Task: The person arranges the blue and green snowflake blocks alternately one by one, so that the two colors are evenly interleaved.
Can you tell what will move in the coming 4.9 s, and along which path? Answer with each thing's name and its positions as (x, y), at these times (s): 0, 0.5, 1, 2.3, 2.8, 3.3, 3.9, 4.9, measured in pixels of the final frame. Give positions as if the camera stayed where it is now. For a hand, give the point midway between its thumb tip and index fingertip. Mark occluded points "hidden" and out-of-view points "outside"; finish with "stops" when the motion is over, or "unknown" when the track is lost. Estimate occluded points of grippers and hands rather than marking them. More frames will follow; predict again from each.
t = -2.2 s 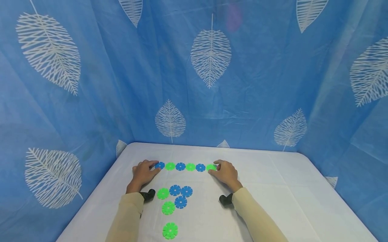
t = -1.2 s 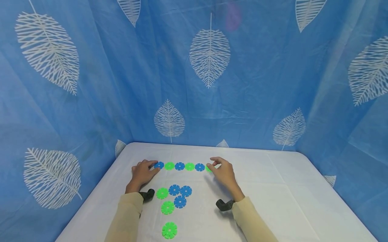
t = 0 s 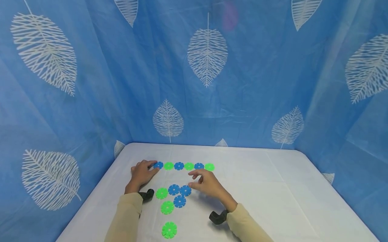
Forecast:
blue snowflake block: (186, 191) (186, 191) (185, 191) (185, 191) (186, 190) (186, 190) (187, 189) (204, 165)
right hand: (190, 181) (186, 189) (186, 192) (186, 192) (186, 192) (186, 192) (188, 191) (206, 167)

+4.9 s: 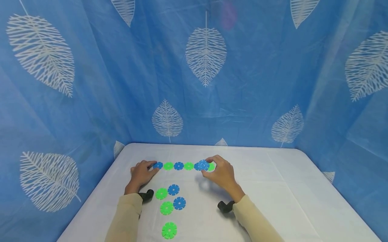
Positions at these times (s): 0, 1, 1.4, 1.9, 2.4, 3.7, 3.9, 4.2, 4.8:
blue snowflake block: (203, 165) (219, 164) (220, 166) stops
right hand: (206, 167) (221, 165) (222, 168) (222, 169) (222, 169) (208, 166) (201, 170) (193, 178) (177, 200)

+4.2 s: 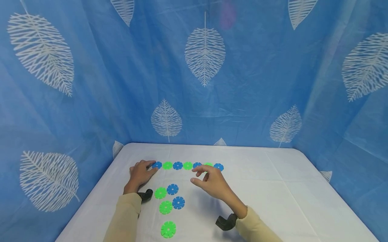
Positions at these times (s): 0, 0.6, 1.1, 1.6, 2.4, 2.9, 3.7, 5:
green snowflake block: (169, 229) (169, 229) (169, 229) (169, 229) (169, 230) (169, 230) (170, 231) (190, 191)
right hand: (193, 177) (176, 198) (168, 219) (166, 228) (167, 232) (168, 233) (168, 233) (190, 193)

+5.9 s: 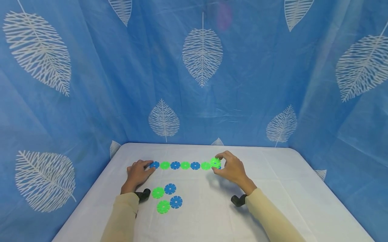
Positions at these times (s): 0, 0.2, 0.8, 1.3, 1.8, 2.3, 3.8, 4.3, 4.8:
green snowflake block: (215, 163) (219, 161) (226, 164) (227, 166) (227, 167) (227, 167) hidden (226, 167) (226, 167)
right hand: (215, 165) (219, 163) (227, 165) (228, 166) (228, 167) (227, 167) (208, 156) (194, 168) (181, 182)

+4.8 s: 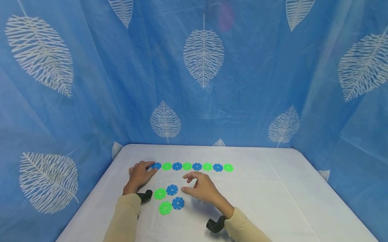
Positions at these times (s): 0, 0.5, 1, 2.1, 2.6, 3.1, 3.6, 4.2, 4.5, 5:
blue snowflake block: (178, 203) (178, 203) (178, 203) (178, 203) (178, 204) (177, 203) (178, 204) (181, 200) (183, 197) (190, 190)
right hand: (184, 184) (179, 193) (177, 200) (177, 205) (177, 206) (177, 206) (176, 206) (179, 202) (182, 198) (189, 192)

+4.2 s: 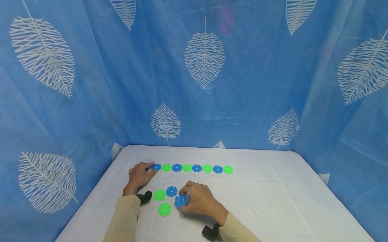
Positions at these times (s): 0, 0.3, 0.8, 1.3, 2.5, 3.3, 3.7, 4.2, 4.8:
blue snowflake block: (181, 201) (184, 198) (190, 192) (205, 178) (234, 162) (239, 169) stops
right hand: (180, 203) (182, 199) (190, 194) (205, 179) (234, 163) (240, 170) (240, 170) (240, 171) (239, 168)

